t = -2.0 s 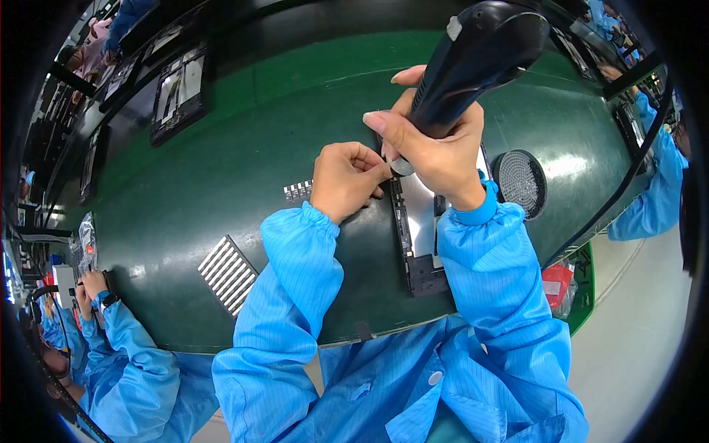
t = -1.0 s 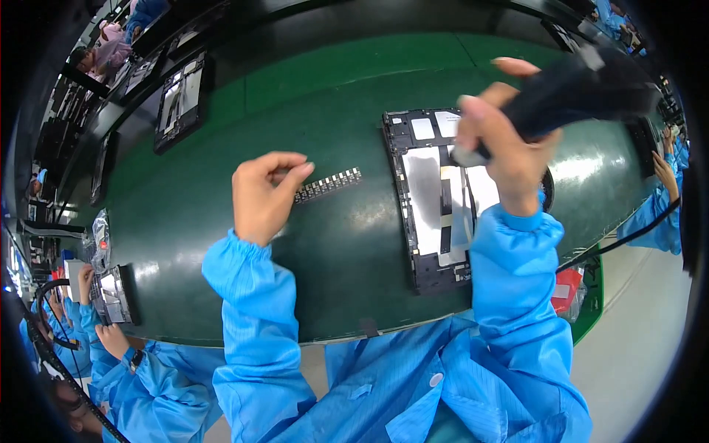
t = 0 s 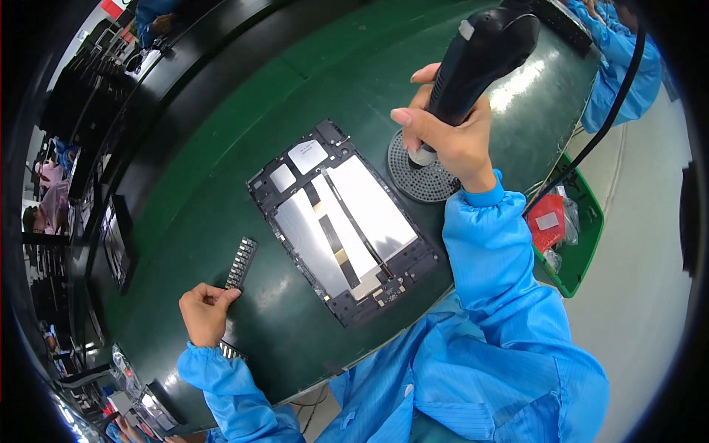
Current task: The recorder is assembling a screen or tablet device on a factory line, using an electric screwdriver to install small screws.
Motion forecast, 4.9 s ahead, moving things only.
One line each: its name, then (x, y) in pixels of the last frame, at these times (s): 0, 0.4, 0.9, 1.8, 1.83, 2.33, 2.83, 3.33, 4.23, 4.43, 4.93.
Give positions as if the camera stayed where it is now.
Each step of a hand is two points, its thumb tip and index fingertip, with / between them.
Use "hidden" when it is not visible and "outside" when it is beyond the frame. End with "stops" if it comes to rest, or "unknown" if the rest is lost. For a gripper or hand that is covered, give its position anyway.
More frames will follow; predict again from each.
black electric screwdriver: (471, 72) (445, 77) (487, 83) (224, 135) (224, 133) (229, 140) (247, 141) (310, 130) (352, 150) (360, 142) (357, 150)
open black tablet assembly: (341, 221) (341, 221) (341, 221) (341, 221) (341, 221) (341, 221) (341, 221) (341, 221) (207, 111) (206, 123) (206, 123)
left hand: (232, 291)/(223, 299) (239, 301)/(231, 308) (356, 328)/(335, 310) (366, 330)/(352, 321) (365, 330)/(352, 320) (361, 330)/(353, 321) (352, 329)/(355, 318) (359, 330)/(355, 311) (204, 160)/(206, 149) (225, 169)/(231, 149) (323, 261)/(330, 242)
right hand: (397, 116)/(412, 80) (380, 126)/(395, 93) (407, 113)/(427, 57) (212, 197)/(207, 158) (213, 196)/(207, 158) (218, 209)/(212, 176) (222, 212)/(218, 181) (253, 190)/(249, 136) (307, 209)/(303, 166) (315, 196)/(314, 156) (321, 207)/(312, 144)

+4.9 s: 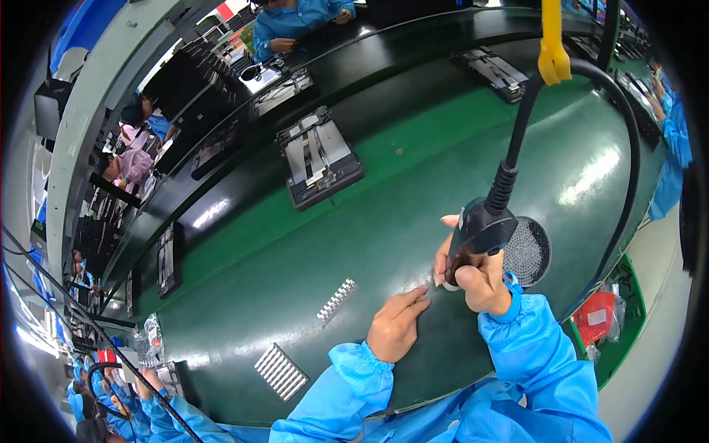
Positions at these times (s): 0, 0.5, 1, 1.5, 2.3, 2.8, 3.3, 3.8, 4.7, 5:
black electric screwdriver: (479, 236) (497, 221) (507, 205) (494, 213) (447, 224) (428, 234) (410, 262) (416, 250) (506, 202) (531, 196)
open black tablet assembly: (493, 73) (493, 73) (493, 73) (493, 73) (493, 73) (493, 73) (493, 73) (470, 84) (421, 225) (425, 290)
left hand: (412, 315)/(425, 301) (435, 319)/(449, 302) (445, 318)/(459, 299) (434, 312)/(453, 296) (405, 283)/(406, 279) (389, 229)/(398, 213) (466, 130)/(450, 111) (448, 119)/(449, 82) (391, 308)/(406, 270) (419, 371)/(431, 342)
right hand: (442, 274)/(444, 221) (447, 248)/(465, 202) (463, 223)/(487, 186) (450, 230)/(475, 194) (414, 254)/(432, 226) (421, 260)/(435, 222) (422, 288)/(431, 233) (427, 281)/(442, 222) (465, 244)/(480, 214) (479, 229)/(496, 183)

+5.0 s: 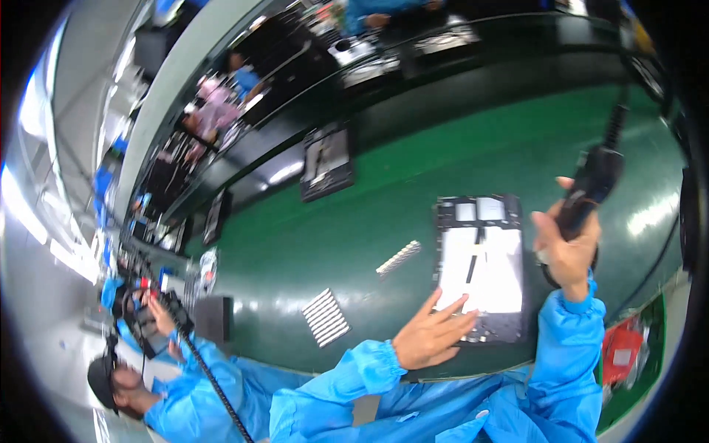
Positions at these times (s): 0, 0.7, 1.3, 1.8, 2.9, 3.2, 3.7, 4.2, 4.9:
black electric screwdriver: (585, 197) (628, 189) (614, 192) (604, 188) (558, 191) (535, 196) (503, 188) (528, 187) (470, 182)
left hand: (453, 346)/(472, 319) (476, 351)/(489, 331) (460, 265)/(461, 234) (433, 266)/(438, 254) (436, 251)/(440, 250) (434, 259)/(439, 255) (431, 256)/(431, 250) (451, 257)/(450, 253) (450, 255)/(447, 254)
right hand: (536, 216)/(558, 178) (580, 197)/(597, 178) (564, 209)/(582, 184) (557, 213)/(575, 191) (491, 222)/(510, 180) (466, 226)/(484, 186) (455, 221)/(469, 190) (464, 218)/(481, 186) (423, 219)/(434, 186)

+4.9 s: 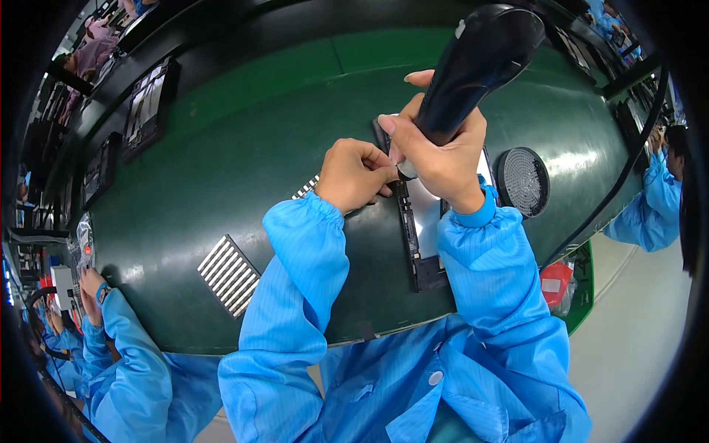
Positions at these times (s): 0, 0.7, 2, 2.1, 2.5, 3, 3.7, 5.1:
black electric screwdriver: (468, 80) (465, 95) (492, 91) (492, 89) (493, 77) (463, 71) (448, 73) (533, 79)
left hand: (393, 175)/(389, 174) (391, 171)/(389, 173) (393, 193)/(392, 186) (393, 191)/(391, 186) (401, 202)/(385, 184) (401, 206)/(381, 187) (394, 206)/(379, 190) (393, 209)/(379, 203)
right hand: (388, 120)/(408, 77) (379, 140)/(398, 99) (393, 129)/(416, 83) (392, 129)/(416, 82) (395, 114)/(419, 72) (386, 107)/(405, 73) (374, 120)/(394, 77) (451, 90)/(475, 59)

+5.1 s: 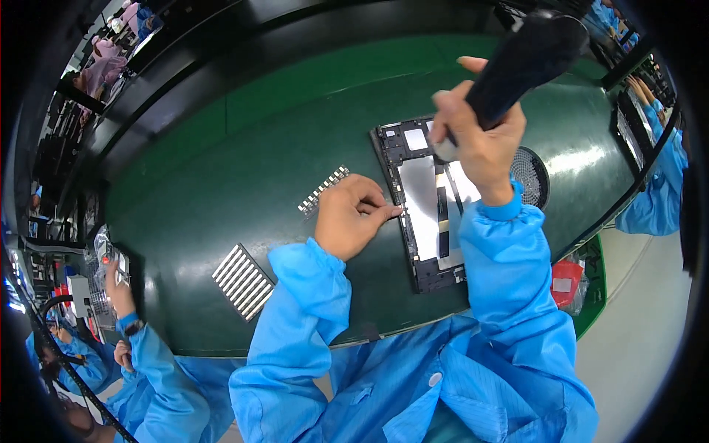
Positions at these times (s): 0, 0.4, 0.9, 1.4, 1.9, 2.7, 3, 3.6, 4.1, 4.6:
black electric screwdriver: (515, 75) (562, 107) (518, 119) (515, 115) (514, 125) (524, 129) (529, 131) (525, 114) (512, 116) (462, 133)
open black tablet assembly: (434, 204) (441, 194) (345, 42) (325, 44) stops
narrow strip of small metal clips: (323, 190) (323, 190) (323, 190) (323, 190) (328, 206) (341, 209) (353, 202) stops
left hand: (397, 213)/(383, 208) (451, 291)/(456, 276) (331, 87)/(325, 82) (284, 171)/(279, 159) (307, 223)/(292, 214) (316, 224)/(301, 225) (340, 209)/(336, 204) (382, 179)/(386, 168) (404, 162)/(400, 161) (435, 96)/(431, 83)
right hand: (437, 95)/(459, 63) (557, 107)/(534, 78) (489, 138)/(490, 105) (479, 135)/(480, 106) (485, 140)/(480, 107) (500, 143)/(495, 110) (506, 145)/(500, 112) (498, 132)/(498, 113) (487, 140)/(486, 115) (463, 171)/(470, 123)

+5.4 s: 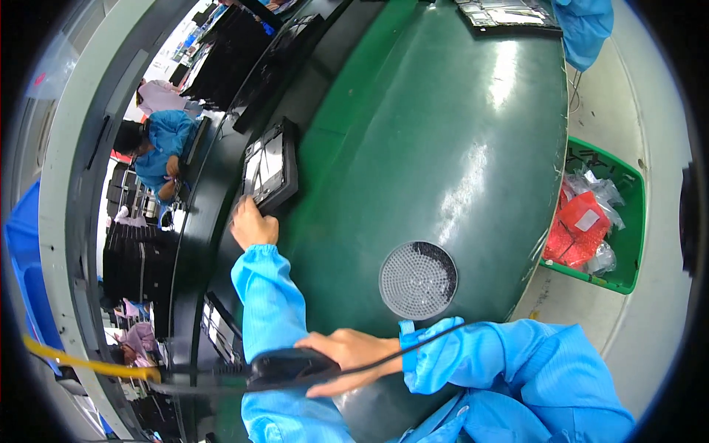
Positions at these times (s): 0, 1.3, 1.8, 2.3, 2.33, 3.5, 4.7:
black electric screwdriver: (290, 369) (373, 226) (369, 230) (358, 290) (341, 303) (256, 340) (287, 322)
open black tablet assembly: (269, 166) (365, 335) (371, 338) stops
left hand: (261, 217)/(252, 198) (414, 394)/(396, 383) (341, 399)/(336, 391) (326, 380)/(324, 376) (325, 377)/(323, 373) (325, 353)/(328, 353) (326, 351)/(328, 353)
right hand: (317, 392)/(298, 349) (350, 283)/(352, 252) (353, 283)/(352, 255) (329, 321)/(323, 291) (320, 331)/(312, 302) (268, 370)/(252, 351) (288, 347)/(264, 306)

